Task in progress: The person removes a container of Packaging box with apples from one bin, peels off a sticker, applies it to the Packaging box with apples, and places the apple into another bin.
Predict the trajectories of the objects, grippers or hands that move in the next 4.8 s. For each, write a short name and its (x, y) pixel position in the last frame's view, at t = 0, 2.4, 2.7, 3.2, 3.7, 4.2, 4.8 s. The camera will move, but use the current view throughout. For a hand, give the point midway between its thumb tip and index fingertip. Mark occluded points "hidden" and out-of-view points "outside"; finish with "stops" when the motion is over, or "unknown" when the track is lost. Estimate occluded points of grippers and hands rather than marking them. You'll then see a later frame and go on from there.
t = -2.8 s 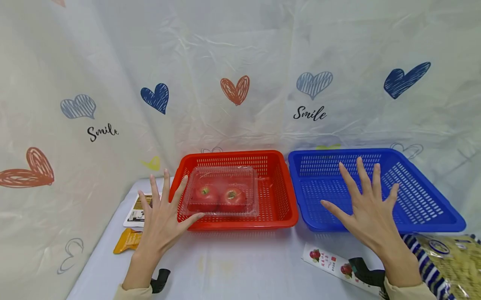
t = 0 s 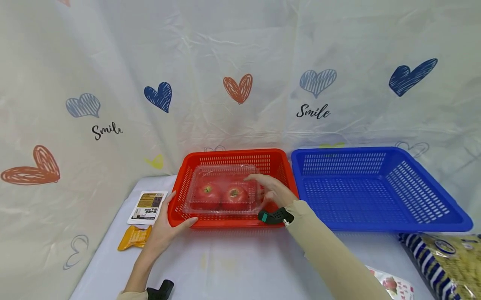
clear plastic box of apples: hidden (222, 185) (222, 176) (223, 176) (220, 236) (234, 275) (245, 275)

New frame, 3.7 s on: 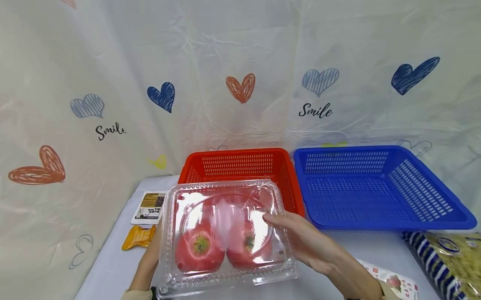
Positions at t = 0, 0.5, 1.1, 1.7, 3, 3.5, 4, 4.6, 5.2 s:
clear plastic box of apples: (224, 235) (238, 274) (249, 274) (251, 273) (248, 268) stops
left hand: (186, 208) (194, 204) (193, 203) (193, 204) (193, 203) (193, 203) (193, 204) (184, 225) (212, 253)
right hand: (271, 218) (281, 259) (290, 261) (291, 262) (289, 260) (301, 248) (324, 251) (344, 256) (348, 258)

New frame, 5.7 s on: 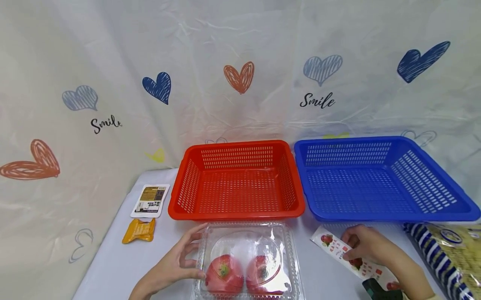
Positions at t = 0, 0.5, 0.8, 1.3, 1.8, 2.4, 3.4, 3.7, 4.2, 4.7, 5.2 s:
white sticker backing strip: (358, 265) (358, 267) (355, 271) (315, 228) (280, 176) (273, 176) (254, 187) (252, 189) (248, 189) (252, 195) (253, 201)
apple label sticker: (333, 244) (333, 246) (328, 252) (300, 207) (278, 146) (273, 146) (254, 156) (252, 159) (246, 157) (250, 163) (252, 173)
left hand: (213, 246) (213, 246) (213, 246) (213, 246) (213, 246) (211, 237) (249, 176) (251, 183) (248, 181) (250, 183) (252, 186)
right hand: (351, 252) (352, 257) (348, 262) (317, 220) (289, 166) (280, 164) (260, 173) (259, 175) (271, 162) (257, 180) (260, 183)

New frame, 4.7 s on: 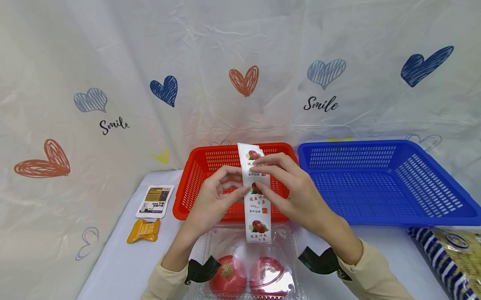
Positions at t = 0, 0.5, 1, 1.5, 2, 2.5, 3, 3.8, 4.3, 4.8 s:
white sticker backing strip: (256, 195) (258, 201) (255, 206) (252, 205) (243, 205) (237, 209) (204, 214) (178, 258) (179, 265) (179, 264)
apple label sticker: (255, 163) (256, 173) (257, 179) (256, 178) (262, 174) (267, 172) (275, 177) (276, 181) (274, 184) (272, 186)
left hand: (254, 184) (256, 187) (254, 188) (254, 190) (247, 194) (238, 199) (201, 207) (180, 246) (186, 253) (188, 251)
right hand: (261, 180) (264, 184) (263, 185) (265, 185) (275, 177) (285, 170) (292, 173) (294, 177) (292, 180) (290, 182)

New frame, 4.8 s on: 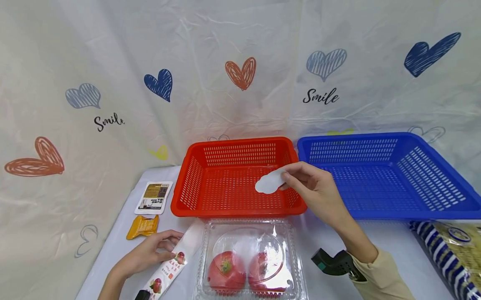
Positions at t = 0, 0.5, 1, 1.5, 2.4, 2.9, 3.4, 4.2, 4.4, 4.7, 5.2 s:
white sticker backing strip: (176, 262) (175, 260) (175, 263) (175, 264) (154, 275) stops
apple label sticker: (271, 182) (269, 184) (269, 184) (269, 184) (252, 188) (241, 200) (238, 196) (243, 210) (244, 219) (243, 233) (245, 250)
left hand: (187, 248) (188, 248) (188, 246) (190, 249) (208, 222) (241, 208) (235, 198) (240, 207) (241, 215) (241, 226) (243, 244)
right hand: (289, 178) (288, 179) (288, 179) (288, 180) (272, 186) (256, 204) (248, 214) (257, 206) (258, 215) (258, 226) (256, 240)

